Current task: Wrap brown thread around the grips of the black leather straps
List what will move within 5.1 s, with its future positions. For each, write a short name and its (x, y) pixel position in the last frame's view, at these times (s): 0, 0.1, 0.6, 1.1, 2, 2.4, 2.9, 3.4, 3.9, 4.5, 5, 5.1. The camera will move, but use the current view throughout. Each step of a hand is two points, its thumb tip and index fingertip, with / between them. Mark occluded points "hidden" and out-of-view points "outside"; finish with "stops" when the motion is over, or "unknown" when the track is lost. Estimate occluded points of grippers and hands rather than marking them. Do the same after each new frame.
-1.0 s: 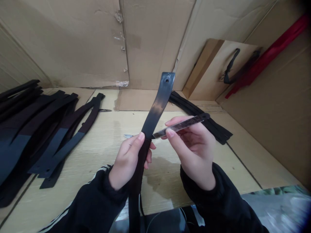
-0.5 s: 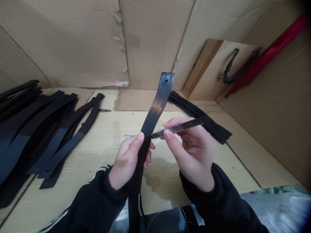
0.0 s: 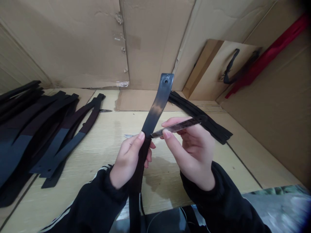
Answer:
flat pointed metal blade tool: (179, 126) (180, 126) (177, 126) (177, 127) (177, 129) (175, 130) (169, 122) (174, 131) (166, 123) (169, 117) (174, 123) (175, 123)
left hand: (144, 132)/(153, 148) (144, 132)/(153, 148) (144, 132)/(152, 149) (144, 132)/(151, 149) (144, 132)/(152, 149) (137, 132)/(154, 147) (145, 139)/(153, 147) (141, 135)/(151, 146) stops
right hand: (164, 133)/(163, 128) (165, 133)/(164, 128) (162, 133)/(161, 130) (163, 134)/(162, 132) (161, 136)/(158, 132) (162, 136)/(158, 134) (160, 129)/(157, 128) (160, 135)/(158, 134) (156, 130)/(156, 128) (161, 121)/(161, 123) (160, 128)/(159, 130) (160, 128)/(159, 129)

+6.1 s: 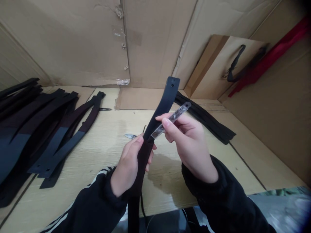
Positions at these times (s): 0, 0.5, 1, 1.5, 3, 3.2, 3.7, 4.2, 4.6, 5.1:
flat pointed metal blade tool: (171, 120) (175, 126) (163, 126) (167, 122) (150, 126) (157, 122) (168, 118) (179, 119) (187, 121) hidden
right hand: (161, 121)/(159, 121) (168, 124)/(170, 127) (152, 127)/(156, 128) (166, 109)/(168, 118) (144, 121)/(147, 109) (158, 110)/(156, 102) (181, 100)/(179, 97) (188, 108)/(189, 108) (192, 108)/(191, 104) (164, 127)/(159, 132)

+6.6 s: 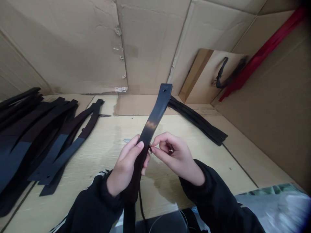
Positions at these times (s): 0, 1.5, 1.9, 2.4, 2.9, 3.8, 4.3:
black strap with brown thread-wrapped grip: (145, 145) (144, 144) (143, 143) (146, 145) (151, 149) stops
flat pointed metal blade tool: hidden hidden (160, 142) (162, 144) (199, 149) (172, 143) (175, 136)
left hand: (145, 141)/(148, 148) (144, 141)/(145, 147) (145, 143)/(147, 147) (146, 142)/(151, 146) (151, 144)/(151, 156) stops
right hand: (151, 149)/(152, 148) (149, 146)/(151, 148) (141, 145)/(155, 142) (143, 149)/(154, 144) (260, 113)/(231, 135) (200, 124)/(191, 132) (165, 139)/(165, 143)

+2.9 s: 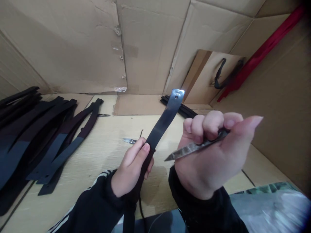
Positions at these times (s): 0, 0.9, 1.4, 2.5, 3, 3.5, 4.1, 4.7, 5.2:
black strap with brown thread-wrapped grip: (150, 148) (150, 147) (149, 146) (149, 145) (149, 145) (145, 147) (144, 147) (146, 147) (148, 147)
flat pointed metal blade tool: (197, 146) (171, 140) (174, 135) (177, 137) (176, 133) (177, 141) (166, 132) (167, 133) (165, 129)
left hand: (150, 143)/(150, 155) (149, 144)/(149, 153) (150, 144)/(151, 153) (149, 142)/(151, 154) (147, 142)/(149, 153) (148, 153)/(149, 148) (147, 150)/(149, 148) (144, 143)/(149, 153) (147, 145)/(149, 153)
right hand: (255, 112)/(228, 133) (198, 122)/(189, 130) (164, 138)/(164, 141) (164, 137)/(166, 140) (162, 134)/(164, 138) (162, 138)/(163, 140) (158, 132)/(159, 137) (157, 133)/(160, 138) (159, 130)/(179, 115)

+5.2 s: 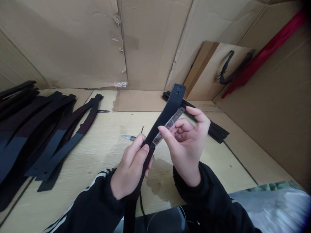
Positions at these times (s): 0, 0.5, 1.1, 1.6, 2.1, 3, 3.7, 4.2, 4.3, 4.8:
black strap with brown thread-wrapped grip: (150, 145) (150, 145) (148, 145) (149, 146) (148, 148) (145, 145) (147, 144) (146, 144) (144, 144) (143, 143)
flat pointed metal blade tool: (168, 126) (170, 128) (162, 124) (169, 123) (160, 129) (173, 143) (168, 146) (166, 146) stops
left hand: (149, 143)/(150, 152) (145, 141)/(149, 152) (144, 139)/(149, 150) (144, 141)/(150, 152) (146, 141)/(152, 149) (140, 136)/(150, 146) (147, 140)/(150, 146) (143, 137)/(152, 140) (141, 136)/(152, 139) (141, 135)/(148, 143)
right hand: (161, 128)/(184, 111) (160, 132)/(187, 117) (155, 127)/(175, 106) (162, 124)/(182, 101) (152, 135)/(165, 109) (151, 147)/(153, 144) (148, 148)/(157, 144) (149, 143)/(155, 142) (148, 143)/(155, 142) (149, 142)/(152, 142)

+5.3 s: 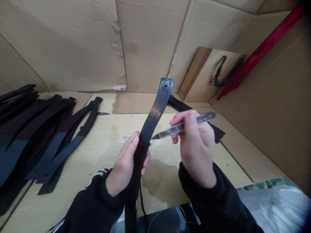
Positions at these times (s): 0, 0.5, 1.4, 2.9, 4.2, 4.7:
black strap with brown thread-wrapped grip: (144, 143) (145, 145) (145, 144) (145, 143) (206, 74) (181, 76)
flat pointed metal blade tool: (183, 127) (163, 122) (158, 126) (179, 109) hidden (212, 90)
left hand: (138, 134)/(148, 147) (141, 136)/(149, 147) (142, 136)/(148, 148) (143, 137)/(148, 147) (207, 49)/(205, 90) (189, 59)/(189, 83)
right hand: (190, 111)/(172, 126) (153, 117)/(165, 109) (163, 107)/(163, 117) (194, 86)/(193, 99) (216, 81)/(230, 66) (189, 72)/(189, 71)

